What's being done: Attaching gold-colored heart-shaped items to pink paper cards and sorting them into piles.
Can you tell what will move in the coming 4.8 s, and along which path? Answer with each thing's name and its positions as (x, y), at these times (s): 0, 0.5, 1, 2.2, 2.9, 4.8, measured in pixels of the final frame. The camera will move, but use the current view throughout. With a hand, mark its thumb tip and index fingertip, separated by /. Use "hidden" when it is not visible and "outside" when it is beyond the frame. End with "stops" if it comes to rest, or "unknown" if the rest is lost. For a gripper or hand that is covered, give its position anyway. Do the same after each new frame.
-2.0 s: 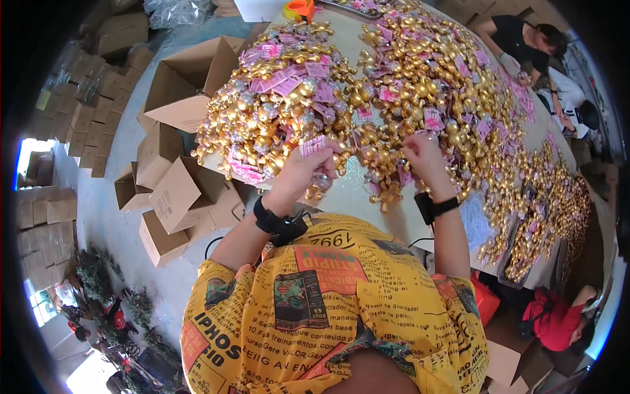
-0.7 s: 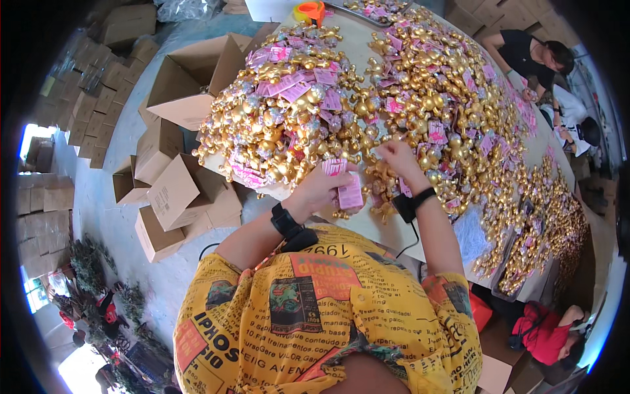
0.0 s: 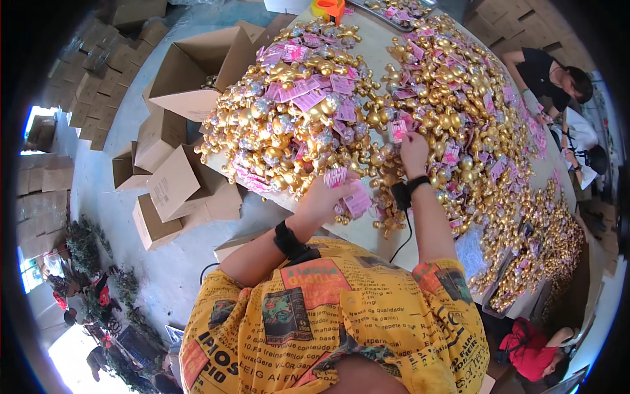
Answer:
bunch of gold ornaments with pink cards: (348, 197) (365, 172) (363, 186) (365, 186) (370, 182) (442, 243)
gold ornament with pink card: (399, 132) (394, 189) (371, 183) hidden hidden hidden
gold ornament with pink card: hidden hidden hidden (397, 96) (422, 88) (466, 246)
left hand: (357, 188)/(357, 179) (386, 175)/(386, 164) (372, 168)/(378, 162) (373, 175)/(370, 175) (365, 166)/(368, 167) (461, 224)/(464, 226)
right hand: (404, 134)/(407, 137) (401, 191)/(400, 183) (379, 168)/(377, 169) (389, 111)/(389, 102) (445, 92)/(445, 85) (468, 250)/(480, 235)

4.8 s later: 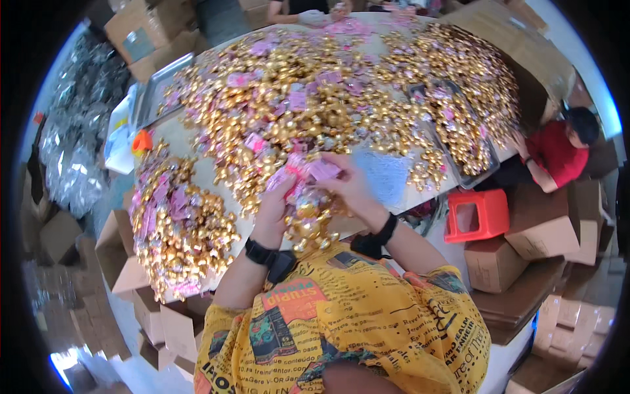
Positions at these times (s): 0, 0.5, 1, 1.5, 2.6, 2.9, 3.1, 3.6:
bunch of gold ornaments with pink cards: (299, 202) (303, 184) (302, 185) (311, 198) (314, 206) (321, 187) (324, 182) (338, 166)
gold ornament with pink card: (322, 179) (317, 171) (325, 188) (312, 188) hidden hidden hidden hidden
left hand: (293, 173)/(303, 169) (299, 161)/(301, 155) (319, 191)/(304, 160) (326, 199)/(315, 161) (313, 170)/(317, 162) (320, 161)/(325, 161) (312, 157)/(316, 163) (328, 140)/(319, 134)
right hand: (324, 180)/(324, 157) (330, 159)/(328, 153) (335, 172)/(330, 168) (310, 183)/(307, 176) (309, 191)/(291, 161) (328, 179)/(317, 140) (413, 124)/(419, 103) (496, 150)/(510, 150)

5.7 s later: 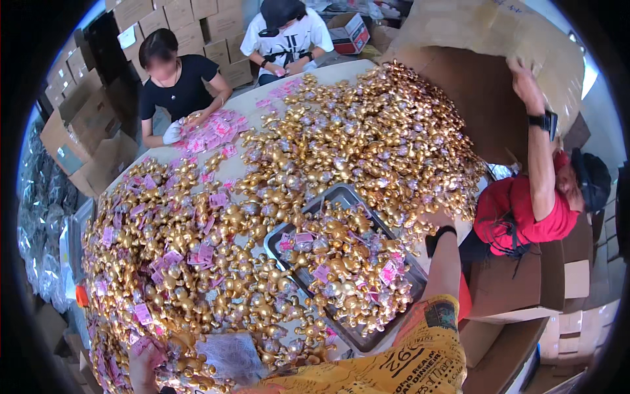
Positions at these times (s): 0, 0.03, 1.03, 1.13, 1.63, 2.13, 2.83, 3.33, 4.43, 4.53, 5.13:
bunch of gold ornaments with pink cards: (175, 362) (175, 361) (184, 387) (185, 385) outside outside outside outside outside stops
thin translucent plastic tie: hidden hidden hidden hidden hidden hidden (224, 316) (179, 372) (156, 393) stops
left hand: (151, 344)/(156, 344) (151, 343)/(156, 344) (157, 373)/(159, 372) (157, 376)/(160, 375) (152, 386)/(160, 387) outside outside outside/(174, 391) outside stops
right hand: (419, 207)/(442, 195) (415, 215)/(438, 204) (424, 226)/(442, 214) (426, 230)/(442, 219) (399, 246)/(398, 225) (256, 327)/(258, 320) (222, 314)/(225, 311) (178, 371)/(177, 367) outside/(159, 393) (163, 393)/(157, 387) outside/(165, 393)

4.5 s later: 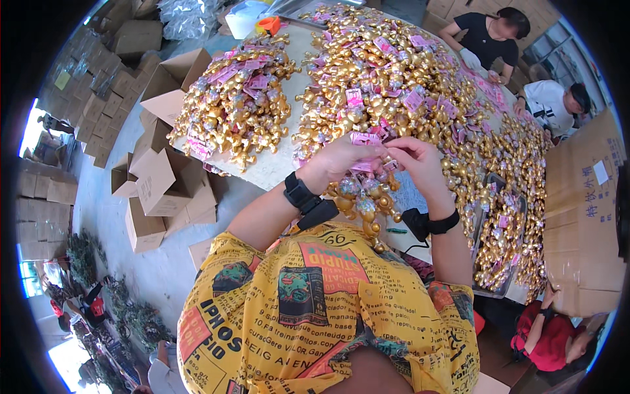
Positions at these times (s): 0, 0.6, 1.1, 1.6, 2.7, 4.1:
bunch of gold ornaments with pink cards: (366, 187) (357, 187) (351, 185) (349, 185) (303, 171) (313, 172)
thin translucent plastic tie: (384, 145) (375, 147) (356, 146) (353, 147) (309, 135) (319, 135)
left hand: (384, 150)/(385, 155) (372, 150)/(375, 156) (361, 149)/(363, 153) (361, 153)/(365, 148) (320, 143)/(326, 146) (325, 142)/(330, 147)
right hand: (393, 152)/(387, 141) (383, 151)/(381, 153) (363, 149)/(366, 149) (359, 150)/(363, 149) (313, 139)/(318, 138) (322, 137)/(324, 134)

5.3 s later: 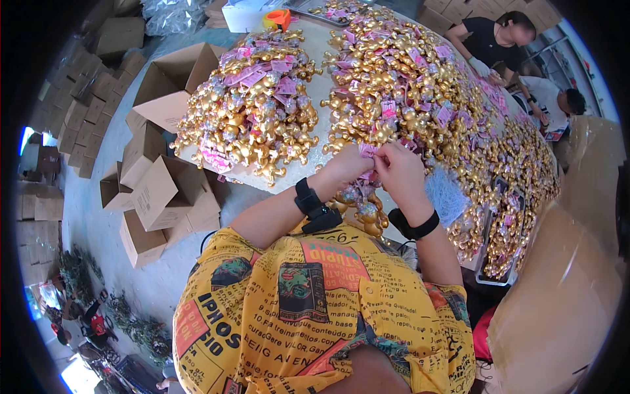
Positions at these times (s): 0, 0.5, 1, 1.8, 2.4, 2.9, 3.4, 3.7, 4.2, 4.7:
bunch of gold ornaments with pink cards: (363, 191) (353, 192) (351, 187) (356, 187) (361, 201) (368, 188) (389, 175) (399, 177) (405, 173) (406, 170)
thin translucent plastic tie: (375, 153) (371, 156) (367, 151) (372, 151) (375, 155) (391, 159) (422, 166) (396, 147) (422, 149) (412, 139)
left hand: (379, 164)/(383, 162) (371, 165)/(375, 167) (368, 160)/(372, 161) (376, 163)/(381, 167) (380, 170)/(383, 172) (385, 160)/(389, 165) (387, 150)/(387, 154) (392, 142)/(389, 144) (395, 140)/(391, 142) (409, 133)/(406, 137)
right hand: (378, 158)/(383, 157) (373, 162)/(378, 163) (368, 157)/(373, 158) (373, 154)/(378, 155) (379, 153)/(378, 155) (395, 155)/(396, 158) (451, 187)/(452, 190) (407, 154)/(409, 153) (450, 166)/(451, 164) (418, 144)/(416, 147)

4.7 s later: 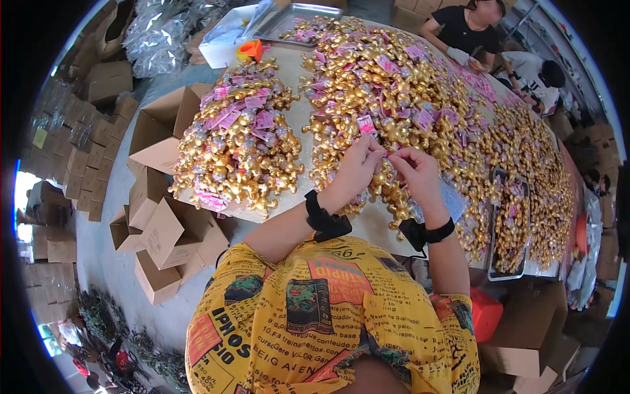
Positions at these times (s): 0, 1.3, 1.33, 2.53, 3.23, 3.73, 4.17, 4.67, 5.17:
bunch of gold ornaments with pink cards: (386, 187) (369, 193) (369, 194) (362, 203) (365, 202) (358, 200) (345, 196) (276, 48) (258, 99)
thin translucent plastic tie: (387, 155) (378, 165) (380, 165) (381, 172) (383, 176) (388, 172) (375, 158) outside hidden
left hand: (382, 149)/(381, 153) (383, 171)/(389, 167) (381, 171)/(387, 168) (380, 175)/(377, 183) (385, 177)/(382, 186) (382, 172)/(384, 176) (392, 147)/(389, 152) outside (252, 55)/(245, 56)
right hand: (393, 159)/(393, 162) (382, 171)/(383, 172) (385, 166)/(385, 167) (388, 179)/(384, 170) (389, 180)/(388, 174) (399, 170)/(397, 176) (448, 168)/(442, 169) (430, 188)/(424, 189) (400, 230)/(401, 233)

